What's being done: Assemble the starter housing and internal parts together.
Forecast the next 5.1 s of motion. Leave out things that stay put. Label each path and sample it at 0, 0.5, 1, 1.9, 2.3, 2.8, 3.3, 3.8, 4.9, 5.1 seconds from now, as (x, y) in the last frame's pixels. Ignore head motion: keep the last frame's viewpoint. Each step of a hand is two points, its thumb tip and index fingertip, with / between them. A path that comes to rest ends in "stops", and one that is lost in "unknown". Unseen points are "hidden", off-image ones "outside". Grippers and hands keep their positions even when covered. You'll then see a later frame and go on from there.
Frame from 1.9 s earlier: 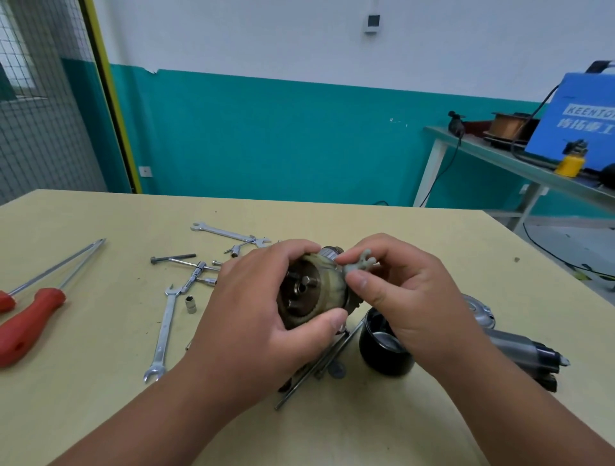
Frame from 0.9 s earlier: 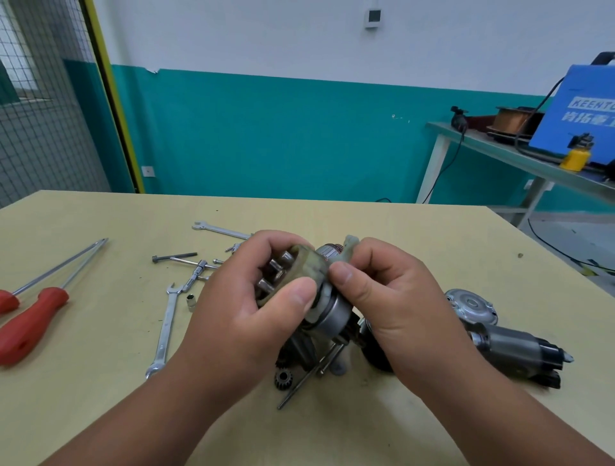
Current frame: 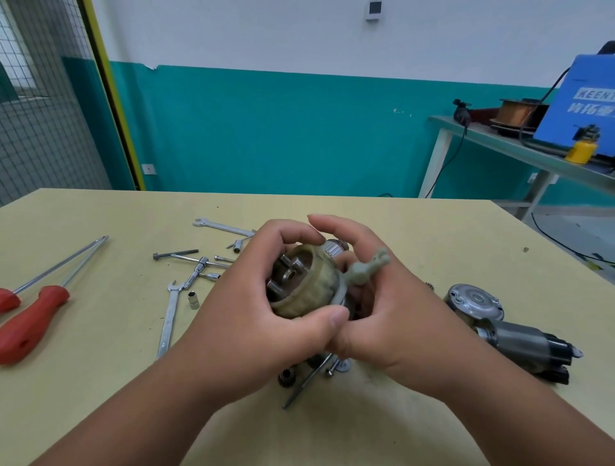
starter drive assembly with yellowish ring gear: (307, 282) (318, 299) (337, 304) (381, 247) (382, 251) (350, 268) (355, 253) (359, 273) (356, 283) (347, 277)
gray metal starter housing: hidden hidden hidden (302, 296) (303, 310) (308, 316) (304, 285) (315, 275) (315, 292) (313, 304)
pale plastic shift fork: (359, 272) (366, 290) (380, 277) (398, 259) (393, 261) hidden hidden hidden hidden hidden
left hand: (336, 324)/(333, 242) (359, 356)/(333, 249) (366, 348)/(351, 242) (333, 346)/(310, 230) (307, 278)/(300, 237) (274, 248)/(284, 282) (282, 242)/(291, 241) (298, 254)/(260, 233) (351, 347)/(339, 191) (366, 352)/(344, 206)
right hand: (313, 334)/(310, 221) (320, 353)/(307, 227) (307, 366)/(311, 260) (400, 215)/(385, 215) (398, 214)/(386, 216) (331, 261)/(343, 256) (337, 258)/(344, 234) (360, 231)/(346, 238) (314, 338)/(322, 225) (316, 304)/(327, 228)

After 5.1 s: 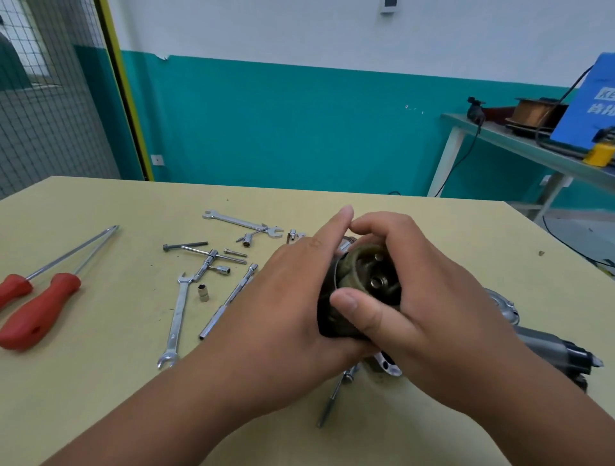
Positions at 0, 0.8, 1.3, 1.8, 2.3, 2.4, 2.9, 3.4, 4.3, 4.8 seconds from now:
starter drive assembly with yellowish ring gear: (368, 276) (311, 247) (298, 245) (295, 242) (296, 237) (296, 238) (305, 234) (311, 246) (308, 248) (313, 238)
gray metal starter housing: (332, 303) (336, 295) (326, 300) (322, 297) (321, 294) (323, 297) (358, 271) (357, 285) (354, 291) (353, 283)
pale plastic shift fork: hidden (377, 285) (375, 283) (375, 280) (376, 274) (376, 274) (395, 267) (399, 272) (393, 275) (392, 268)
left hand: (384, 354)/(366, 202) (351, 309)/(324, 223) (315, 257)/(297, 215) (321, 256)/(302, 212) (306, 270)/(297, 221) (314, 271)/(295, 215) (328, 257)/(305, 178) (324, 277)/(321, 193) (321, 287)/(313, 193) (342, 275)/(314, 198)
right hand: (336, 303)/(347, 225) (420, 227)/(394, 197) (342, 315)/(350, 226) (334, 310)/(364, 220) (340, 301)/(371, 219) (341, 302)/(375, 216) (366, 287)/(385, 222) (369, 287)/(387, 230) (374, 294)/(407, 226) (373, 287)/(407, 222)

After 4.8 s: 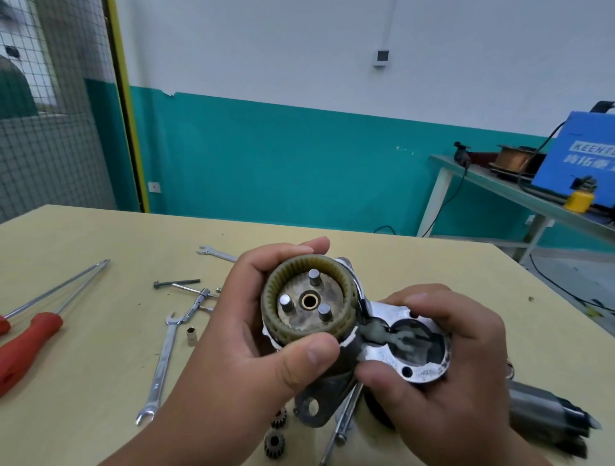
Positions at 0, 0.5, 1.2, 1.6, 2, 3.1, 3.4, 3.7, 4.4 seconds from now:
starter drive assembly with yellowish ring gear: (309, 300) (306, 301) (303, 307) (305, 325) (300, 354) (293, 316) (297, 317) (281, 309) (297, 316)
gray metal starter housing: (348, 351) (322, 362) (327, 374) (335, 388) (338, 420) (335, 357) (341, 355) (319, 353) (327, 356)
pale plastic shift fork: (387, 336) (377, 330) (378, 335) (387, 345) (383, 359) (370, 347) (372, 347) (354, 347) (359, 344)
left hand: (338, 345)/(310, 255) (308, 325)/(324, 273) (321, 340)/(319, 268) (313, 348)/(328, 266) (302, 372)/(334, 286) (326, 332)/(294, 303) (329, 335)/(298, 293) (314, 299)/(279, 294) (323, 333)/(311, 295)
right hand: (369, 358)/(401, 289) (368, 340)/(395, 296) (378, 341)/(394, 285) (386, 345)/(399, 286) (386, 360)/(389, 297) (336, 362)/(369, 338) (347, 358)/(373, 332) (320, 357)/(349, 315) (324, 351)/(353, 308)

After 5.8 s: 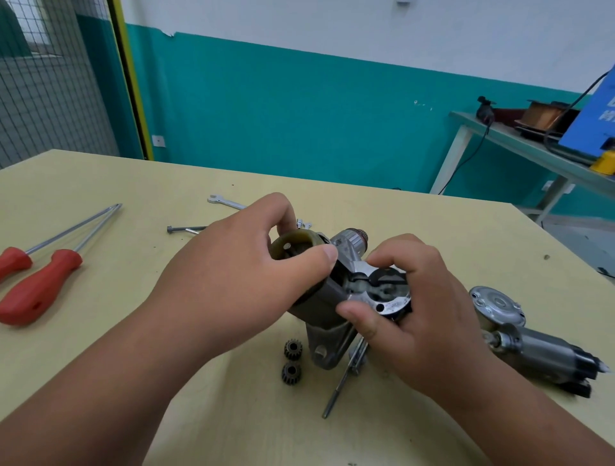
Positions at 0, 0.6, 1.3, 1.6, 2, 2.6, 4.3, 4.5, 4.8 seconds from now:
starter drive assembly with yellowish ring gear: (296, 246) (290, 244) (338, 233) (340, 247) (370, 266) (374, 262) (362, 279) (357, 267) (344, 252)
gray metal starter housing: (329, 300) (323, 299) (353, 284) (325, 289) (325, 266) (321, 263) hidden hidden (309, 270)
pale plastic shift fork: (369, 287) (362, 289) (419, 264) hidden hidden hidden hidden hidden hidden
left hand: (331, 243)/(297, 239) (327, 230)/(283, 247) (380, 322)/(360, 240) (369, 303)/(330, 208) (358, 298)/(328, 233) (362, 292)/(328, 228) unknown
right hand: (352, 292)/(371, 248) (332, 299)/(357, 259) (415, 260)/(447, 219) (380, 278)/(402, 200) (336, 304)/(352, 230) (333, 296)/(365, 220) (327, 325)/(351, 245) (328, 308)/(359, 229) (338, 283)/(364, 217)

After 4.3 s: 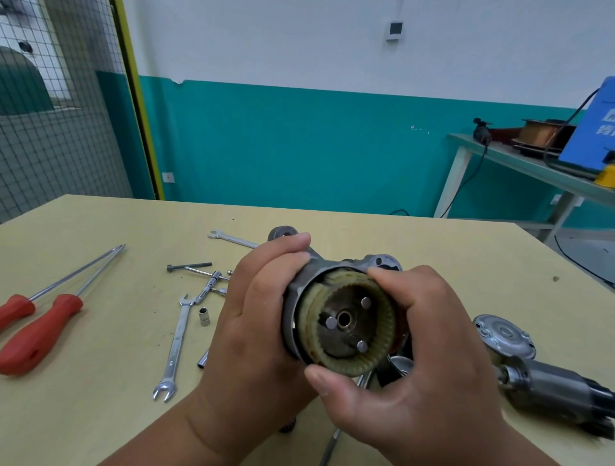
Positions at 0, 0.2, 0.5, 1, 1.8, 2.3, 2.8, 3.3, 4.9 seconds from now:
starter drive assembly with yellowish ring gear: (346, 321) (342, 306) (331, 290) (282, 262) (309, 287) (308, 282) (252, 242) hidden (380, 253)
gray metal starter housing: hidden hidden (296, 311) (287, 291) (293, 320) (292, 321) (273, 267) (345, 257) (367, 310)
pale plastic shift fork: hidden hidden hidden (334, 269) (350, 278) (360, 285) (310, 239) hidden hidden
right hand: (308, 373)/(335, 284) (314, 352)/(344, 267) (325, 323)/(351, 253) (373, 291)/(374, 240) (343, 322)/(326, 273) (324, 334)/(306, 289) (302, 347)/(341, 235) (345, 299)/(364, 235) (399, 280)/(378, 256)

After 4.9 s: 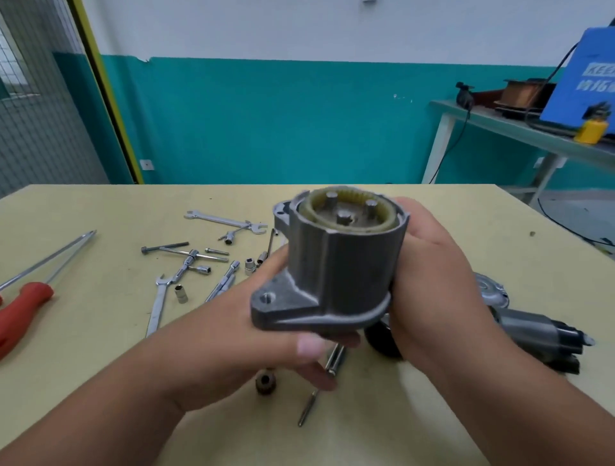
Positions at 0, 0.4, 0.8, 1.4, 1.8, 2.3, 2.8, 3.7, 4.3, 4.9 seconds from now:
starter drive assembly with yellowish ring gear: (346, 210) (289, 188) (237, 168) (283, 180) (304, 183) (296, 181) (301, 182) (297, 186) (282, 184) (272, 176)
gray metal starter housing: (336, 269) (280, 222) (257, 214) (289, 227) (304, 229) (297, 227) (301, 230) (300, 233) (293, 231) (282, 224)
left hand: (333, 349)/(335, 263) (265, 234)/(336, 240) (238, 233)/(290, 226) (271, 252)/(303, 232) (291, 264)/(307, 229) (285, 260)/(296, 229) (291, 265)/(294, 226) (285, 266)/(301, 229) (260, 232)/(316, 254) (257, 232)/(301, 241)
right hand: (366, 237)/(345, 215) (395, 198)/(363, 196) (313, 273)/(284, 238) (289, 277)/(291, 267) (299, 279)/(295, 267) (292, 281)/(285, 258) (292, 280)/(287, 254) (293, 282)/(286, 262) (301, 270)/(297, 275) (309, 258)/(298, 256)

